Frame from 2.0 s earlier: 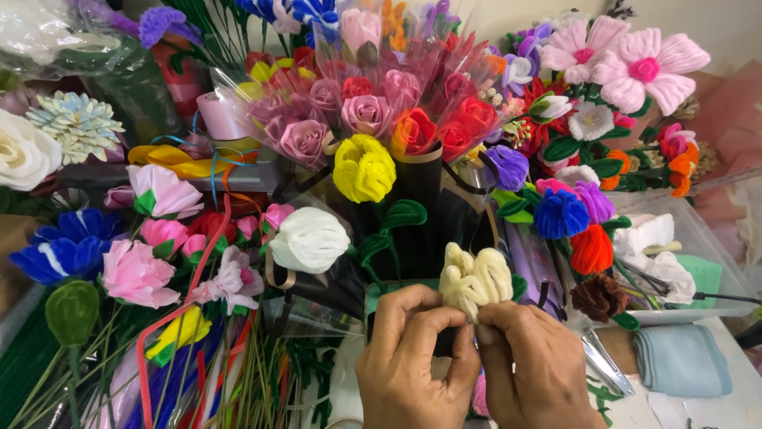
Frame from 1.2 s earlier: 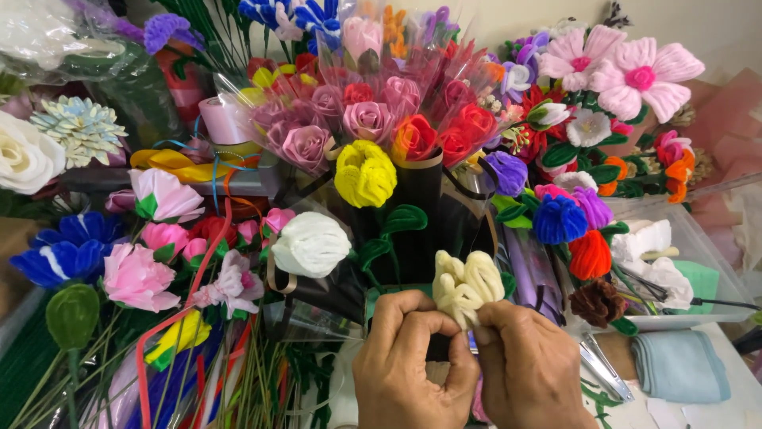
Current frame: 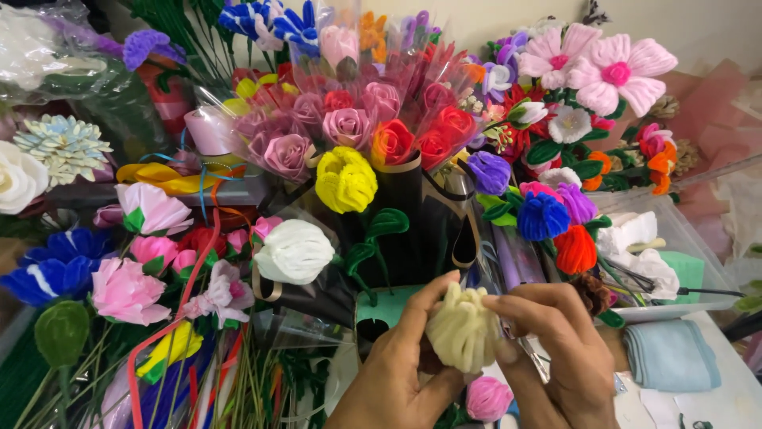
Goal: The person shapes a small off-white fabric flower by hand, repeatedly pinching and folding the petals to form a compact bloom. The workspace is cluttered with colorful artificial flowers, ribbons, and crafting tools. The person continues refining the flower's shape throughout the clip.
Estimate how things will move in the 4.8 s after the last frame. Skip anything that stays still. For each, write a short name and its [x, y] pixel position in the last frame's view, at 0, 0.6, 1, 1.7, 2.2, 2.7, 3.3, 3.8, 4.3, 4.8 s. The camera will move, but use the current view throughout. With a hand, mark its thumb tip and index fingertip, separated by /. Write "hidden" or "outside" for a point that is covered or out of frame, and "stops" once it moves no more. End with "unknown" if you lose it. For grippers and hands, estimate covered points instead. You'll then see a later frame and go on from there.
off-white pipe-cleaner flower: [463, 328] [472, 331] [475, 335] [478, 336] [472, 323] [472, 320] [471, 325] [469, 321] [488, 321] [493, 328]
left hand: [478, 362]/[459, 270] [467, 366]/[459, 282] [476, 370]/[458, 281] [482, 368]/[455, 275] [474, 358]/[458, 281] [457, 356]/[462, 278] [456, 351]/[463, 276] [457, 331]/[463, 270] [484, 352]/[472, 279] [467, 354]/[479, 288]
right hand: [500, 337]/[489, 302] [510, 327]/[503, 338] [515, 338]/[513, 348] [516, 332]/[509, 355] [554, 321]/[511, 307] [517, 321]/[498, 322] [512, 338]/[495, 344] [495, 346]/[488, 327] [539, 327]/[522, 316] [521, 332]/[513, 325]

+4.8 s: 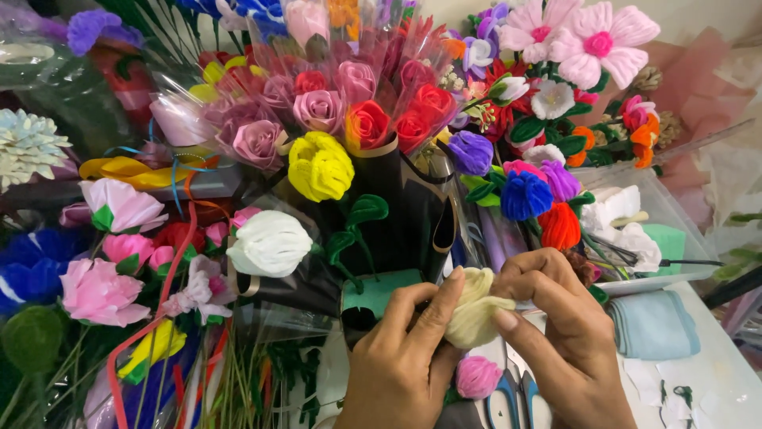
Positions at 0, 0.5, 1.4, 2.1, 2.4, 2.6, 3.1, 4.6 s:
off-white pipe-cleaner flower: [474, 309] [469, 349] [429, 416] [432, 406] [436, 407] [439, 407] [427, 399] [418, 399]
left hand: [449, 335]/[458, 270] [472, 388]/[450, 321] outside/[411, 396] outside/[414, 389] outside/[423, 396] outside/[424, 406] outside/[424, 418] [418, 424]/outside
right hand: [500, 312]/[493, 305] [490, 344]/[486, 330] [451, 409]/[434, 412] [447, 404]/[429, 403] [450, 398]/[453, 425] [455, 397]/[455, 425] [439, 414]/[432, 409] [435, 426]/[430, 420]

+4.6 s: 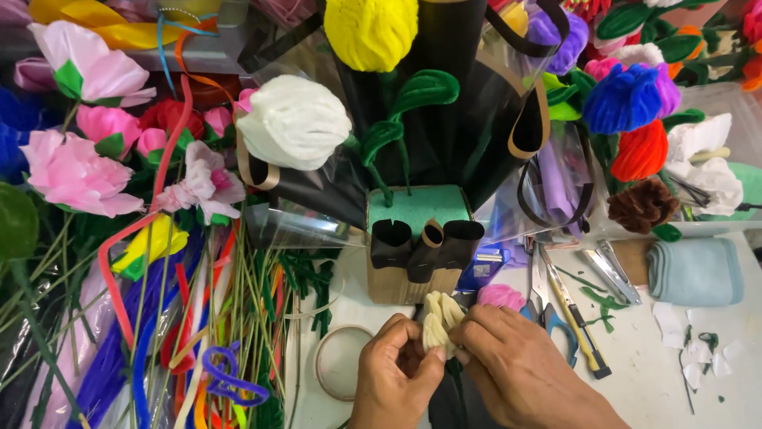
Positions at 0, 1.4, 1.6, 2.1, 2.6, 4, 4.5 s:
off-white pipe-cleaner flower: [442, 323] [453, 329] [457, 326] [458, 334] [463, 348] [477, 338] [471, 341]
left hand: [439, 347]/[424, 359] [455, 355]/[445, 360] [451, 333]/[443, 368] [450, 329]/[446, 351] [461, 338]/[452, 362] [462, 355]/[464, 336] [452, 344]/[461, 337]
right hand: [459, 351]/[455, 344] [471, 347]/[475, 345] [471, 342]/[474, 343] [473, 344]/[481, 351] [482, 347]/[480, 354] [486, 354]/[474, 335] [482, 353]/[471, 339]

